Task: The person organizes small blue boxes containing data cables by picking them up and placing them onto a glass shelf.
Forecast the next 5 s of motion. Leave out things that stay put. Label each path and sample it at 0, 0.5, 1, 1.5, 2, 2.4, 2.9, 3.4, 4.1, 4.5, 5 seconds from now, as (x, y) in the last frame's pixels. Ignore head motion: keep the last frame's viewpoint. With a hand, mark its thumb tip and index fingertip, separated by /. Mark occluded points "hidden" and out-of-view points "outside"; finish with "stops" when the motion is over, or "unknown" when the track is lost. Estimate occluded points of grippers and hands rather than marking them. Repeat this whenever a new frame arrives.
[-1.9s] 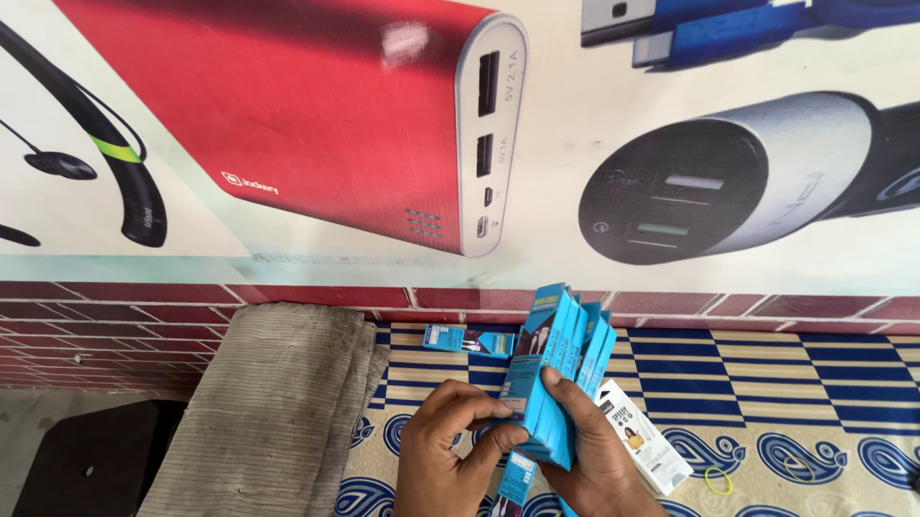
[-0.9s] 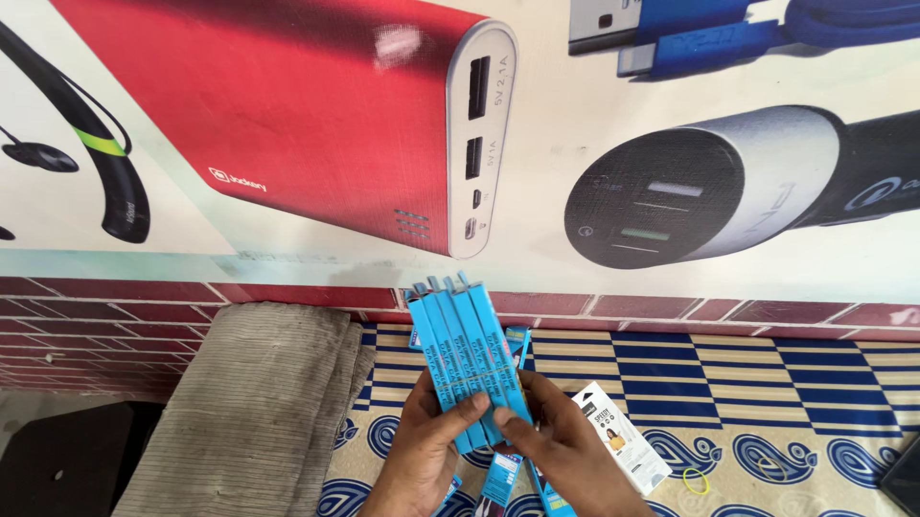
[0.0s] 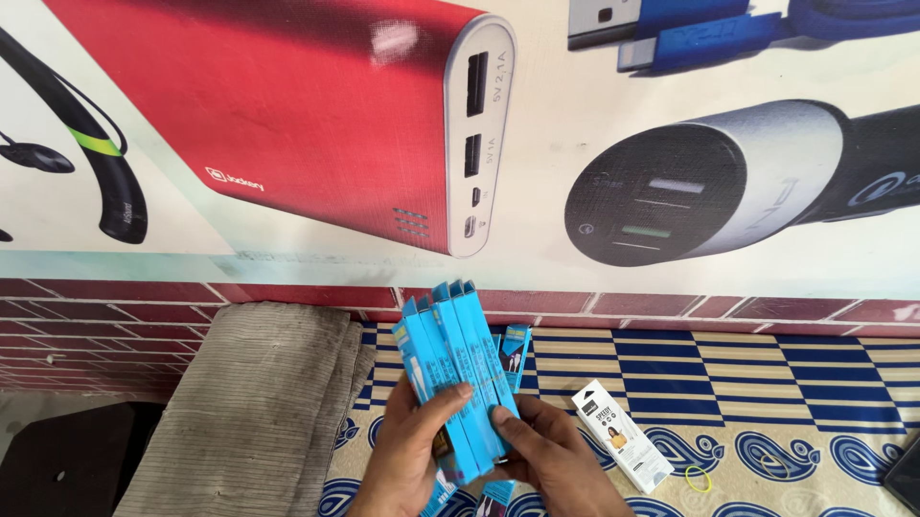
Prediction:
bundle of blue cable boxes: (456, 382) (451, 395) (451, 404) (448, 399) (452, 399) (462, 406) (461, 425) (464, 425) (488, 389) (486, 383) (492, 378)
left hand: (457, 387)/(457, 368) (463, 386)/(444, 364) (461, 387)/(449, 372) (451, 373)/(442, 365) (456, 376)/(437, 363) (463, 376)/(440, 360) (449, 377)/(433, 329) (451, 379)/(438, 333) (474, 426)/(472, 413) (476, 415)/(467, 386) (477, 416)/(462, 410)
right hand: (498, 404)/(489, 406) (492, 428)/(497, 385) (493, 445)/(496, 408) (487, 482)/(496, 390) (486, 469)/(494, 401) (488, 453)/(493, 387) (495, 473)/(492, 403) (499, 474)/(491, 404) (504, 430)/(519, 382) (502, 435)/(514, 374) (511, 423)/(532, 385)

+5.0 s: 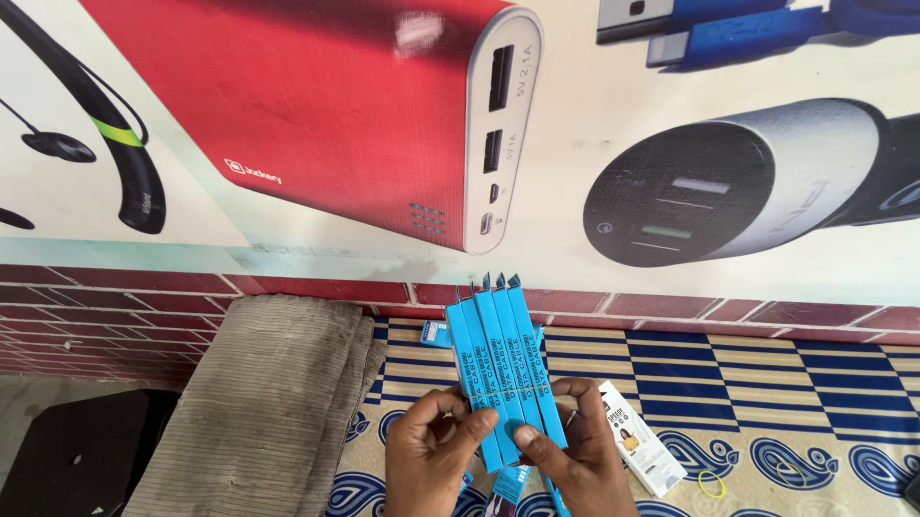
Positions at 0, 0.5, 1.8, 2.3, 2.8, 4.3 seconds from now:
bundle of blue cable boxes: (505, 376) (488, 398) (478, 390) (503, 350) (480, 344) (496, 374)
left hand: (490, 413)/(474, 407) (493, 381)/(437, 332) (488, 380)/(455, 341) (509, 350)/(485, 321) (518, 351)/(493, 338) (494, 386)/(487, 374)
right hand: (523, 422)/(545, 384) (515, 444)/(531, 387) (519, 472)/(523, 395) (533, 393)/(522, 363) (500, 422)/(521, 361) (529, 399)/(517, 390)

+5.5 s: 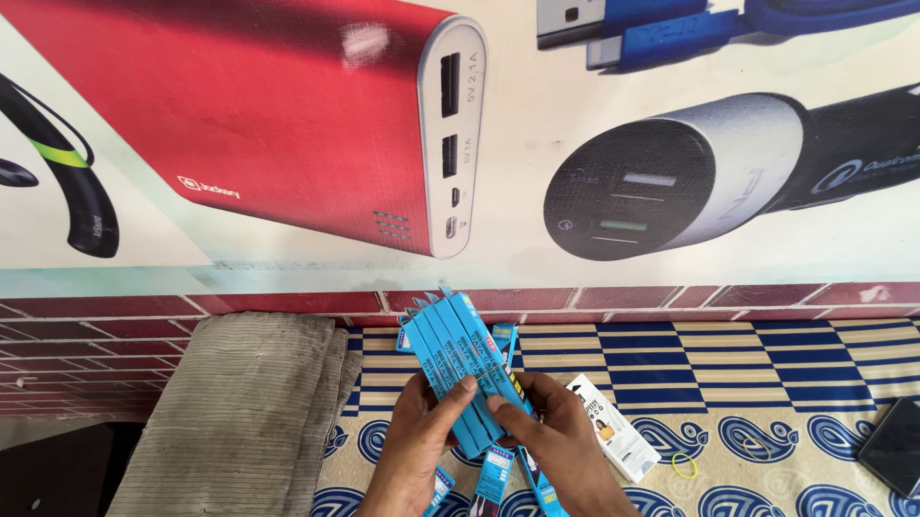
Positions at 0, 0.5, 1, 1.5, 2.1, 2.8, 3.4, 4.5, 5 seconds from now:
bundle of blue cable boxes: (464, 373) (460, 368) (460, 375) (458, 380) (459, 381) (456, 379) (430, 329) hidden hidden
left hand: (469, 377)/(461, 375) (486, 368)/(460, 363) (476, 383)/(466, 370) (477, 380)/(469, 375) (455, 385)/(455, 371) (450, 384)/(449, 363) (433, 380)/(417, 303) unknown
right hand: (496, 401)/(493, 393) (479, 424)/(488, 387) (490, 410)/(480, 394) (478, 422)/(491, 389) (513, 388)/(504, 374) (490, 396)/(487, 388) (454, 366)/(464, 294) unknown

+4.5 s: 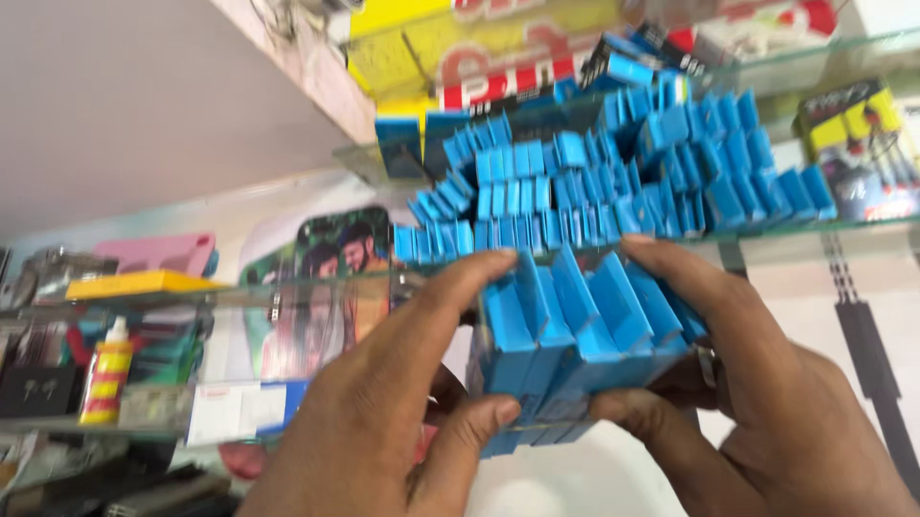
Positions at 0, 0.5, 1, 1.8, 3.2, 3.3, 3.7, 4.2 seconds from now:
bundle of blue cable boxes: (575, 345) (427, 7) (299, 78) (343, 240) (351, 249) (352, 249) (356, 246) hidden
left hand: (509, 410)/(504, 254) (396, 78)/outside (290, 116)/outside (341, 267)/(336, 215) (357, 270)/(348, 228) (357, 271)/(348, 225) (345, 281)/(293, 213) outside
right hand: (606, 404)/(643, 245) (499, 88)/outside (360, 100)/outside (371, 251)/(379, 224) (376, 257)/(385, 248) (379, 263)/(385, 248) (392, 292)/(374, 215) outside

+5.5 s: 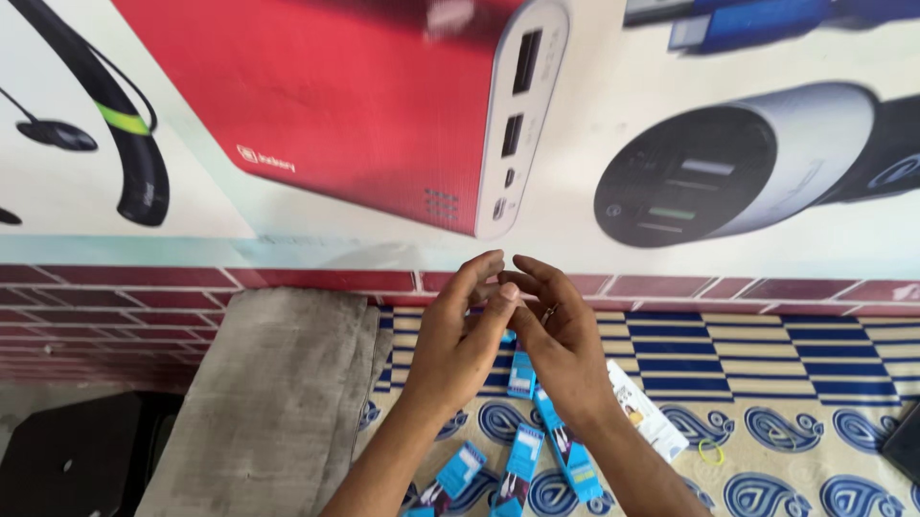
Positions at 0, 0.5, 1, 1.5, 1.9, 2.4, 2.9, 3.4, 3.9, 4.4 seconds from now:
blue data cable box: (444, 487) (444, 487) (458, 476) (496, 440) (520, 451) (488, 432) (481, 438) (485, 438) (487, 404) (479, 403)
blue data cable box: (516, 477) (516, 477) (516, 477) (516, 477) (532, 440) (503, 429) (492, 434) (499, 435) (497, 400) (489, 399)
blue data cable box: (566, 445) (566, 445) (564, 435) (578, 429) (584, 434) (536, 425) (504, 429) (511, 424) (506, 394) (500, 391)
left hand: (512, 289)/(504, 255) (513, 321)/(504, 304) (464, 489)/(451, 423) (515, 436)/(491, 401) (531, 480)/(497, 413) (503, 420)/(505, 405) (508, 419)/(470, 387) (514, 411)/(481, 374) (505, 379)/(476, 355) (501, 387)/(433, 352)
right hand: (513, 304)/(515, 260) (510, 333)/(507, 311) (541, 437)/(571, 399) (564, 427)/(581, 419) (578, 427)/(584, 414) (538, 425)/(525, 409) (512, 441)/(505, 416) (508, 444)/(504, 414) (495, 468)/(519, 403) (499, 445)/(513, 408)

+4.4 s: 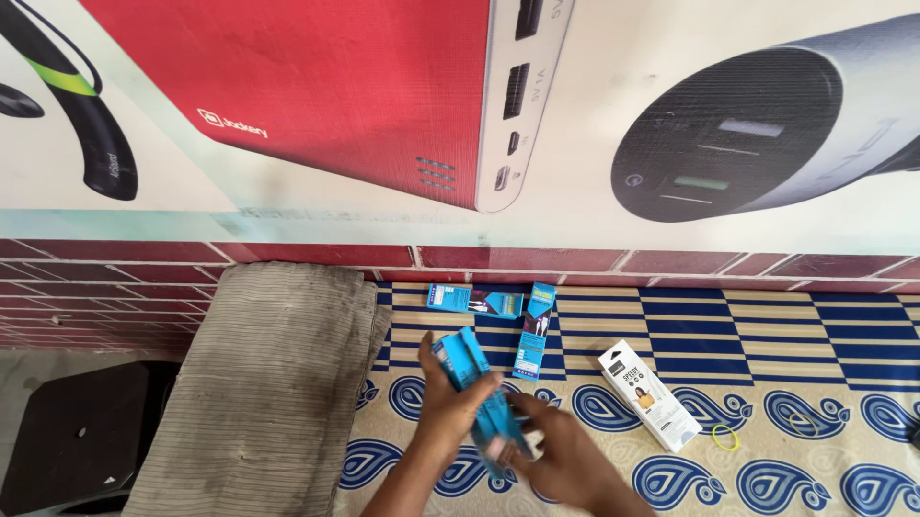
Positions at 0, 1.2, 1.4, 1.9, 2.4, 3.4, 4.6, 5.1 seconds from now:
blue data cable box: (470, 405) (455, 366) (455, 366) (455, 366) (455, 366) (455, 366) hidden hidden
blue data cable box: (482, 401) (477, 341) (476, 354) (472, 390) (468, 438) stops
blue data cable box: (494, 392) hidden hidden hidden (483, 426) stops
blue data cable box: (533, 330) (514, 345) (499, 344) (501, 367) (427, 344) (513, 360) (497, 360) (503, 367)
left hand: (500, 376)/(429, 335) (505, 382)/(502, 352) (504, 371)/(487, 347) (504, 381)/(504, 380) (436, 352)/(444, 350) (511, 373)/(518, 316) (499, 357)/(490, 339) (496, 360)/(500, 340)
right hand: (497, 436)/(513, 396) (500, 397)/(526, 364) (501, 396)/(518, 363) (524, 401)/(518, 393) (537, 430)/(535, 426) (523, 365)/(536, 320) (515, 379)/(518, 357) (518, 380)/(520, 358)

